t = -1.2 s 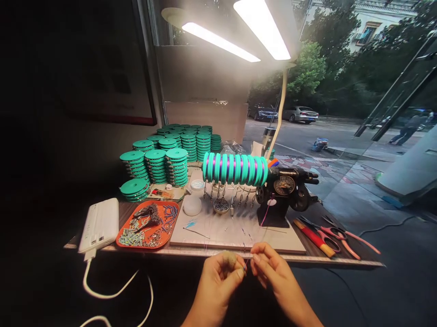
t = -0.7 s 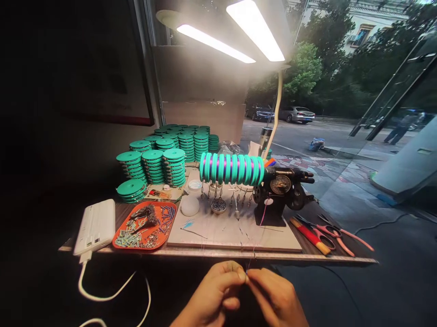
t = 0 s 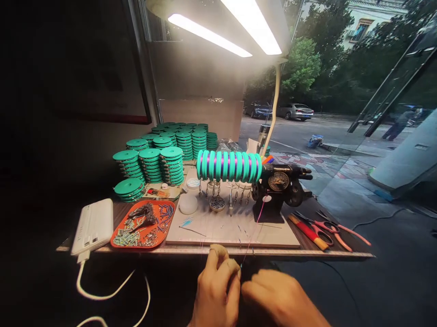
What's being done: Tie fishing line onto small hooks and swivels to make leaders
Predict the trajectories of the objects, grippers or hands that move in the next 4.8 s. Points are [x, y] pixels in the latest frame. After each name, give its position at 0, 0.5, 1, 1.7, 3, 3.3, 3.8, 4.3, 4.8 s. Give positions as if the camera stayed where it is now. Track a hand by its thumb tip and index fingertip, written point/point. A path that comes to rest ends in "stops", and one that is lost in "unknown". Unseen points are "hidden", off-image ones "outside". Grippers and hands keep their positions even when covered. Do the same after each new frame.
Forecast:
thin pink fishing line with small swivel: [241, 266] [229, 262] [229, 261] [232, 263] [234, 262] [234, 264] [224, 255] [239, 264] [240, 268]
left hand: [233, 274]/[243, 280] [228, 262]/[229, 266] [233, 267]/[227, 272] [236, 263]/[228, 269] [235, 268]/[232, 269] [230, 269]/[235, 277] [222, 264]/[230, 270] [239, 270]/[235, 272] [238, 274]/[239, 283]
right hand: [249, 296]/[251, 313] [210, 236]/[210, 243] [231, 305]/[226, 309] [240, 281]/[233, 287] [236, 284]/[229, 284] [232, 307]/[242, 320] [204, 242]/[206, 247] [238, 283]/[233, 285] [240, 293]/[242, 304]

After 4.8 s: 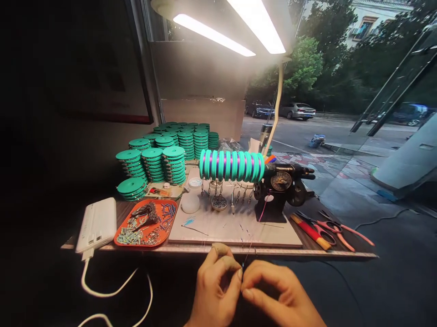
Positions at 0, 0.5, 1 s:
right hand: [243, 291]/[245, 302] [254, 284]/[247, 280] [257, 277]/[257, 287]

